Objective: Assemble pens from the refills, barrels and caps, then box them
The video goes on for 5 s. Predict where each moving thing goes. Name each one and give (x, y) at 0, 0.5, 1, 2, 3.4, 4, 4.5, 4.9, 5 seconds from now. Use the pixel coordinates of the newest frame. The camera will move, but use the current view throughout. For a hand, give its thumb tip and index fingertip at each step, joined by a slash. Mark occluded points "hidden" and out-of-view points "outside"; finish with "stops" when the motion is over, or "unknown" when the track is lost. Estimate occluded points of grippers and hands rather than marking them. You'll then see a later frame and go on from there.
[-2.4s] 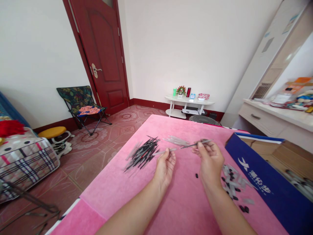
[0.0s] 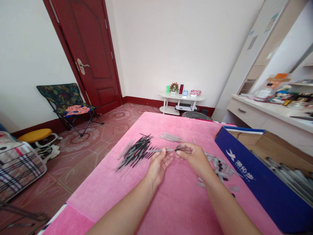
translucent pen barrel: (165, 151) (165, 151) (166, 151) (166, 152) (171, 153) (178, 155) (177, 154) (177, 157) (177, 157)
clear pen tip: hidden hidden hidden hidden (197, 150) (190, 146) (187, 148) (188, 151) (188, 151)
left hand: (165, 150)/(168, 150) (166, 151)/(169, 151) (167, 151)/(169, 151) (167, 151)/(168, 151) (173, 155)/(176, 152) (177, 159)/(180, 153) (176, 158)/(179, 153) (177, 160)/(181, 155) (177, 161)/(181, 157)
right hand: (177, 152)/(177, 149) (177, 152)/(177, 150) (177, 150)/(178, 154) (177, 149)/(178, 157) (203, 152)/(202, 152) (192, 144)/(192, 140) (187, 147)/(186, 144) (188, 148)/(189, 151) (188, 148)/(190, 153)

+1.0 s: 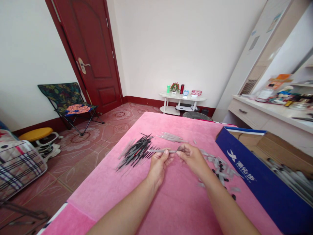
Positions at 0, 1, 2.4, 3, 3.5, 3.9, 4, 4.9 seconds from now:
translucent pen barrel: (167, 151) (167, 152) (172, 153) (178, 155) (178, 154) (178, 157) (178, 157) (175, 156)
clear pen tip: hidden hidden (198, 150) (191, 146) (188, 148) (189, 151) (189, 152) hidden
left hand: (168, 151)/(170, 151) (167, 151)/(169, 151) (174, 155)/(177, 152) (178, 159)/(180, 153) (177, 158)/(180, 154) (178, 161)/(181, 156) (178, 161)/(182, 157) (175, 158)/(178, 155)
right hand: (178, 151)/(179, 154) (178, 149)/(179, 157) (204, 152)/(203, 153) (193, 144)/(193, 140) (188, 147)/(187, 144) (189, 149)/(190, 151) (189, 148)/(191, 153) (217, 161)/(222, 164)

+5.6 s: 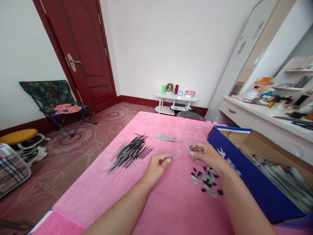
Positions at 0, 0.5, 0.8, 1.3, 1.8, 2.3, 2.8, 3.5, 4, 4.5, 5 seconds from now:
translucent pen barrel: (171, 156) (172, 156) (173, 158) (171, 159) (173, 163) (244, 136) hidden hidden hidden hidden hidden
clear pen cap: (190, 151) (185, 151) (183, 154) (180, 155) (181, 162) (237, 127) hidden hidden hidden hidden hidden
black pen refill: hidden hidden hidden hidden hidden hidden hidden hidden hidden (144, 150) (162, 154)
left hand: (171, 160)/(174, 156) (172, 160)/(176, 156) (172, 162)/(177, 159) (167, 162)/(172, 164) (172, 165)/(176, 167) (161, 151)/(165, 150) (165, 154)/(168, 155) (163, 154)/(167, 156) (144, 155)/(143, 154) (145, 156)/(144, 154) (164, 151)/(163, 157)
right hand: (190, 153)/(190, 151) (187, 153)/(187, 151) (186, 154)/(185, 153) (182, 156)/(183, 157) (182, 161)/(180, 161) (246, 147)/(248, 146) (249, 153)/(254, 153) (175, 154)/(172, 154) (175, 156)/(172, 157) (175, 158)/(172, 159) (174, 159)/(172, 160)

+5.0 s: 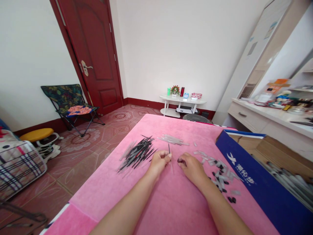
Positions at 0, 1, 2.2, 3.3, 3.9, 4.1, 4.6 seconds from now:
black pen refill: (170, 157) (176, 161) (170, 159) hidden hidden hidden hidden
translucent pen barrel: hidden (188, 147) (175, 152) (172, 160) (170, 156) (170, 156) (168, 152)
clear pen cap: hidden hidden hidden hidden hidden (206, 158) (185, 150)
left hand: (172, 154)/(171, 160) (177, 162)/(180, 165) (159, 149)/(164, 151) (171, 154)/(173, 158) (167, 151)/(169, 154) (167, 152)/(168, 154) (165, 151)/(165, 152)
right hand: (182, 163)/(179, 163) (186, 147)/(187, 146) (174, 154)/(175, 153) (173, 155)/(172, 164) (213, 160)/(209, 157) (207, 160)/(204, 157) (186, 152)/(184, 150)

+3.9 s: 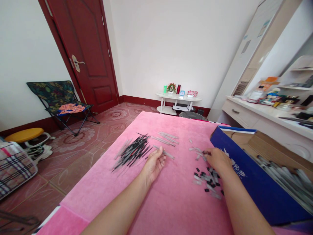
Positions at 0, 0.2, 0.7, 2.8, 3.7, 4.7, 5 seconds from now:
translucent pen barrel: (165, 153) (165, 153) (163, 149) (160, 148) (163, 149) stops
clear pen cap: hidden (201, 154) (180, 146) (172, 160) stops
small black end plug: hidden hidden hidden (205, 161) (176, 150) stops
left hand: (162, 148)/(164, 151) (162, 149)/(164, 151) (161, 148)/(160, 149) (159, 147)/(158, 147) (161, 148)/(160, 149) stops
right hand: (207, 155)/(203, 153) (202, 155)/(198, 153) (181, 148)/(179, 146) (208, 161)/(207, 160) (179, 153)/(177, 152) (176, 150)/(176, 153) (176, 148)/(176, 155)

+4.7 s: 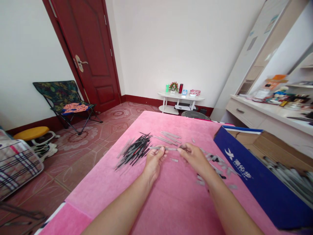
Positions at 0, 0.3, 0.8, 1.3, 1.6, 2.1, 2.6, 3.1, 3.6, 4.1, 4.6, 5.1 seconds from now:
translucent pen barrel: (167, 149) (167, 149) (167, 149) (166, 149) (164, 150) (162, 153) (166, 153) (174, 154) (174, 155) (175, 156) (179, 154) hidden
small black end plug: (178, 149) (178, 150) (178, 151) (177, 150) (173, 154) (158, 164) hidden hidden hidden hidden hidden hidden
clear pen cap: hidden hidden hidden hidden hidden (193, 148) (186, 149) (186, 148) (183, 152) (182, 153) (189, 150) hidden
left hand: (165, 148)/(164, 147) (165, 148)/(164, 147) (164, 148)/(163, 147) (164, 148)/(163, 147) (161, 146)/(163, 146) (164, 146)/(167, 146) (168, 151)/(170, 148) (175, 157)/(175, 152) (173, 158)/(175, 153) (173, 158)/(174, 156) (171, 151)/(173, 151) (168, 149)/(173, 152)
right hand: (180, 149)/(179, 153) (179, 148)/(180, 155) (179, 147)/(179, 157) (178, 149)/(179, 152) (181, 148)/(181, 153) (196, 154)/(191, 146) (185, 151)/(184, 150) (190, 146)/(188, 146) (185, 149)/(185, 154) (185, 151)/(183, 151) (185, 150)/(185, 151) unknown

